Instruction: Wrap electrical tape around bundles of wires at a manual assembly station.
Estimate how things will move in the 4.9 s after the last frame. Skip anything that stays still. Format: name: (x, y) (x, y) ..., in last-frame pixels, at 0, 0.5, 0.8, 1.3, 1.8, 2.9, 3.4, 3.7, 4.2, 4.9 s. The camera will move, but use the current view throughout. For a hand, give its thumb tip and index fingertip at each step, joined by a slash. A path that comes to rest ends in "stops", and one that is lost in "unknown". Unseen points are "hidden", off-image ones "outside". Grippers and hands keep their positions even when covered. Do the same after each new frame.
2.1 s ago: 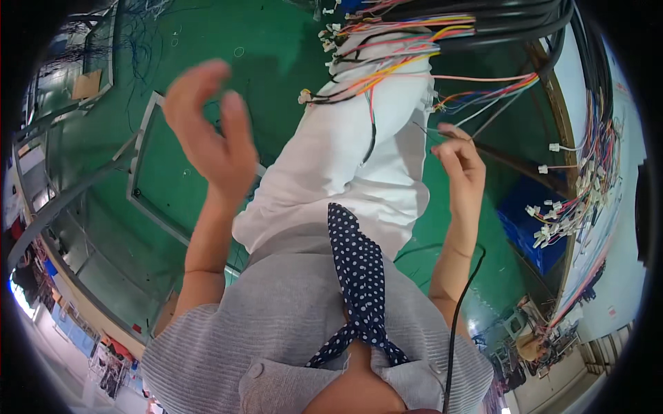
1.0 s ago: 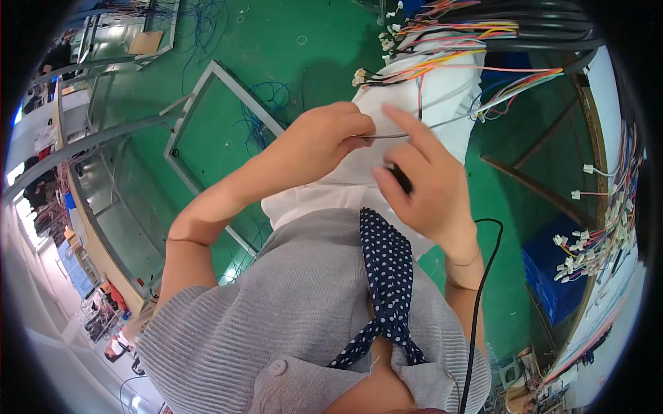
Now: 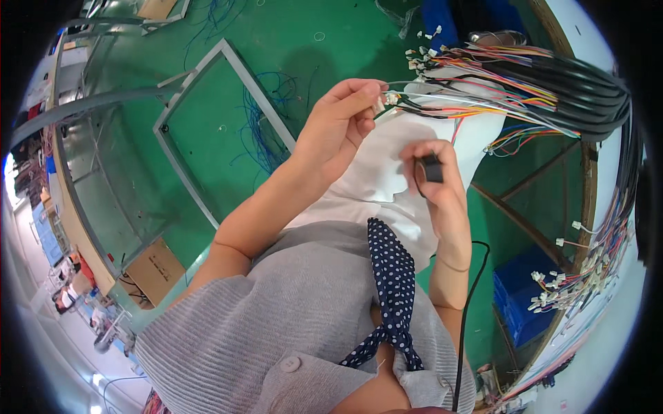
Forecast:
black electrical tape roll: (429, 171) (406, 112) (407, 127) (410, 136) (406, 167) (420, 173) (434, 149) (431, 169) (429, 148) (441, 160)
gray and white wire bundle: (456, 96) (439, 125) (435, 126) (437, 145) (436, 137) (447, 160) (465, 167) (452, 169) (460, 159) (468, 165)
left hand: (371, 86)/(380, 86) (393, 129)/(392, 123) (395, 131)/(393, 125) (396, 127)/(399, 129) (397, 127)/(393, 125) (396, 171)/(386, 174) (395, 187)/(382, 187) (414, 180)/(409, 199) (404, 179)/(397, 187) (403, 188)/(398, 206)
right hand: (433, 173)/(419, 150) (400, 142)/(410, 99) (398, 155)/(410, 106) (403, 167)/(416, 118) (414, 189)/(434, 107) (456, 146)/(439, 123) (483, 179)/(445, 138) (425, 193)/(428, 133) (507, 166)/(471, 155) (497, 175)/(461, 140)

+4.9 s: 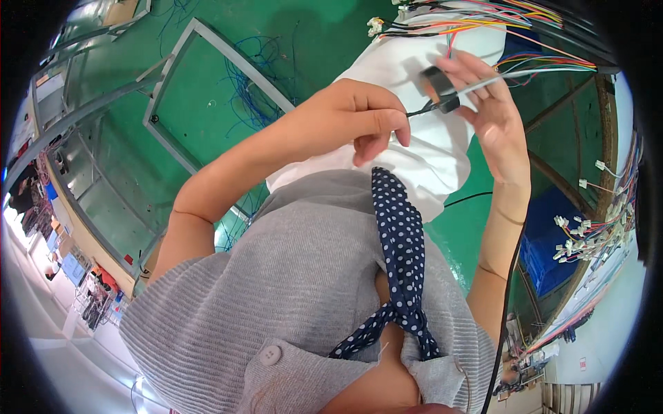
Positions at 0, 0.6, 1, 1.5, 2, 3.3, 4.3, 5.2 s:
black electrical tape roll: (440, 89) (447, 113) (439, 93) hidden hidden (464, 178) (453, 137) (406, 61)
gray and white wire bundle: (471, 87) (474, 98) (480, 105) (501, 148) (510, 52) (532, 74) hidden hidden
blue and white wire bundle: hidden (523, 61) (523, 61) (523, 61) hidden (450, 122) (437, 27) (436, 42)
left hand: (400, 123)/(398, 146) (435, 110)/(419, 127) (431, 132)/(423, 136) (410, 143)/(423, 134) (370, 37)/(383, 21) (420, 148)/(422, 153) (363, 25)/(378, 21) (375, 48)/(375, 44)
right hand: (509, 102)/(460, 66) (443, 135)/(446, 98) (456, 100)/(464, 71) (452, 165)/(439, 176) (464, 93)/(464, 92) (427, 176)/(459, 140) (429, 136)/(435, 112) (403, 87)/(396, 28)

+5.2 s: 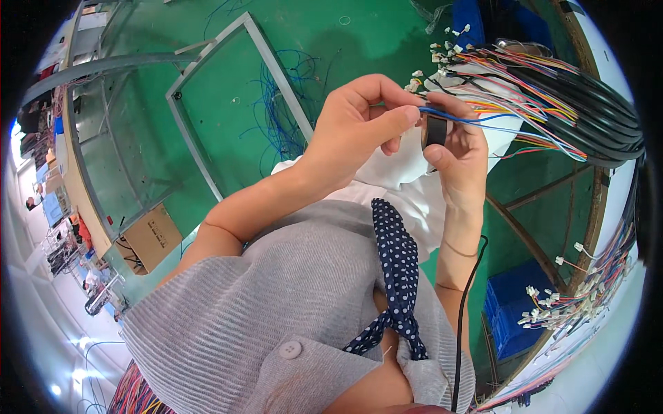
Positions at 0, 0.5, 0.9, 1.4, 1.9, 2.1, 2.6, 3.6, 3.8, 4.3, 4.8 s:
black electrical tape roll: (434, 128) (436, 128) (423, 155) (435, 159) (441, 141) (442, 152) (475, 195) (438, 141) (447, 170) (437, 98) (474, 157)
blue and white wire bundle: (464, 120) (478, 140) (458, 149) (465, 150) (475, 146) (471, 146) (457, 146) (472, 154) (474, 176) (429, 128) (482, 147)
left hand: (414, 112)/(414, 107) (426, 126)/(420, 136) (410, 139)/(404, 136) (416, 153)/(406, 173) (431, 170)/(421, 181) (442, 166)/(425, 188) (429, 174)/(422, 187) (424, 181)/(404, 202) (415, 173)/(392, 196) (392, 152)/(371, 170) (468, 142)/(452, 199)
right hand: (426, 152)/(434, 95) (419, 159)/(436, 133) (419, 180)/(437, 112) (414, 176)/(422, 146) (450, 150)/(459, 116) (448, 155)/(434, 128) (474, 186)/(451, 164) (447, 156)/(455, 109) (439, 188)/(433, 157) (445, 131)/(446, 108) (480, 162)/(446, 129)

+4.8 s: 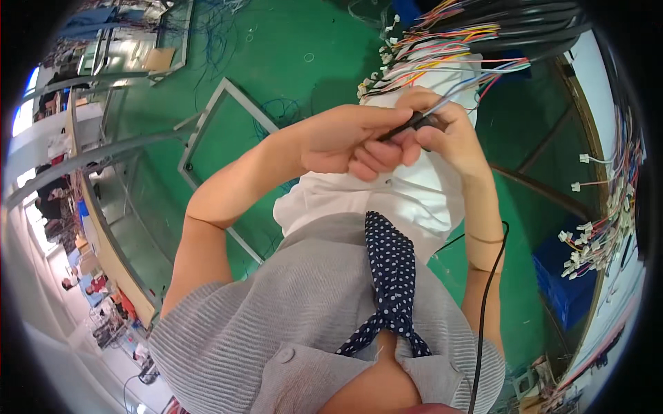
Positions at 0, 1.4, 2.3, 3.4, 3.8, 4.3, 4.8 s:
black electrical tape roll: (427, 122) (420, 149) (470, 144) (462, 113) (471, 128) (458, 117) (476, 159)
blue and white wire bundle: (431, 110) (422, 147) (430, 129) (461, 121) (463, 127) (469, 133) (477, 141)
left hand: (406, 110)/(414, 167) (382, 185)/(374, 199) (414, 145)/(411, 151) (449, 119)/(451, 148) (447, 143)/(440, 162) (459, 147)/(455, 165) (456, 152)/(445, 171)
right hand: (426, 122)/(397, 112) (415, 181)/(395, 147) (474, 127)/(438, 135) (463, 124)/(445, 96) (499, 99)/(466, 89) (464, 98)/(457, 88) (466, 139)/(471, 135)

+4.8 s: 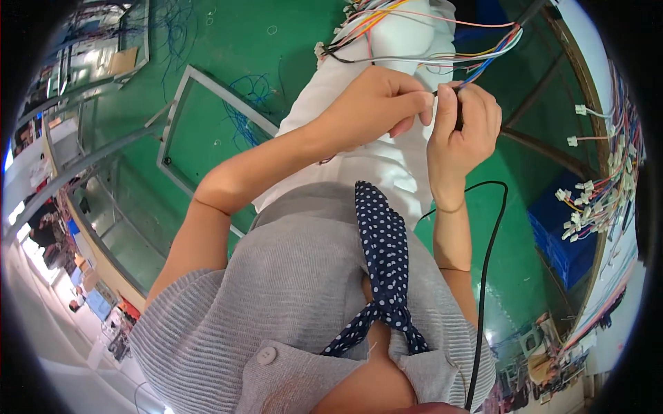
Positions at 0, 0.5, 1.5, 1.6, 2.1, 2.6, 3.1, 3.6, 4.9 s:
black electrical tape roll: (458, 112) (444, 149) (423, 148) (417, 138) (379, 127) (303, 128) (294, 131) (296, 136) (352, 156)
blue and white wire bundle: (456, 88) (439, 114) (379, 26) (379, 26) (379, 26) hidden hidden hidden hidden
red, green and white wire bundle: hidden (488, 73) (386, 141) (371, 129) (351, 81) (327, 106) (321, 114) (332, 120) (336, 124)
left hand: (433, 104)/(423, 126) (414, 121)/(404, 139) (356, 151)/(358, 177) (339, 146)/(343, 169) (292, 129)/(291, 129) (289, 155)/(279, 158) (289, 154)/(287, 162) (291, 151)/(297, 166) (283, 161)/(295, 180)
right hand: (444, 89)/(450, 86) (430, 125)/(435, 126) (431, 112)/(424, 140) (426, 101)/(415, 126) (386, 123)/(372, 94) (304, 144)/(301, 113) (304, 156)/(282, 111) (310, 164)/(287, 133) (336, 142)/(329, 155)

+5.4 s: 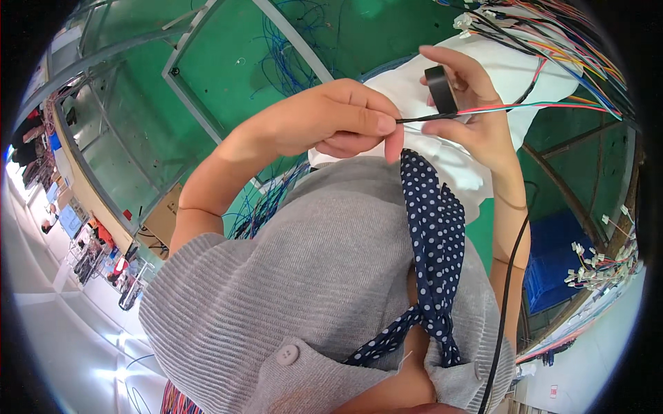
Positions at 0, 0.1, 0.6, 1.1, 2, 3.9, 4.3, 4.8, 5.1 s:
black electrical tape roll: (441, 91) (452, 101) (448, 100) (401, 78) (426, 147) (450, 92) (443, 110) (447, 69) (451, 108)
red, green and white wire bundle: (482, 110) (489, 124) (484, 100) (455, 99) (460, 102) (485, 91) (473, 107) (482, 95) (477, 93)
left hand: (394, 127)/(390, 161) (398, 132)/(395, 167) (403, 101)/(402, 87) (402, 111)/(393, 151) (397, 125)/(400, 131) (401, 113)/(401, 118) (416, 91)/(423, 144) (424, 106)/(417, 113) (432, 87)/(427, 133)
right hand: (425, 135)/(425, 58) (430, 134)/(435, 58) (435, 132)/(428, 73) (403, 97)/(394, 73) (467, 122)/(432, 97) (533, 149)/(453, 135) (439, 142)/(435, 85) (515, 130)/(469, 108) (447, 133)/(446, 79)

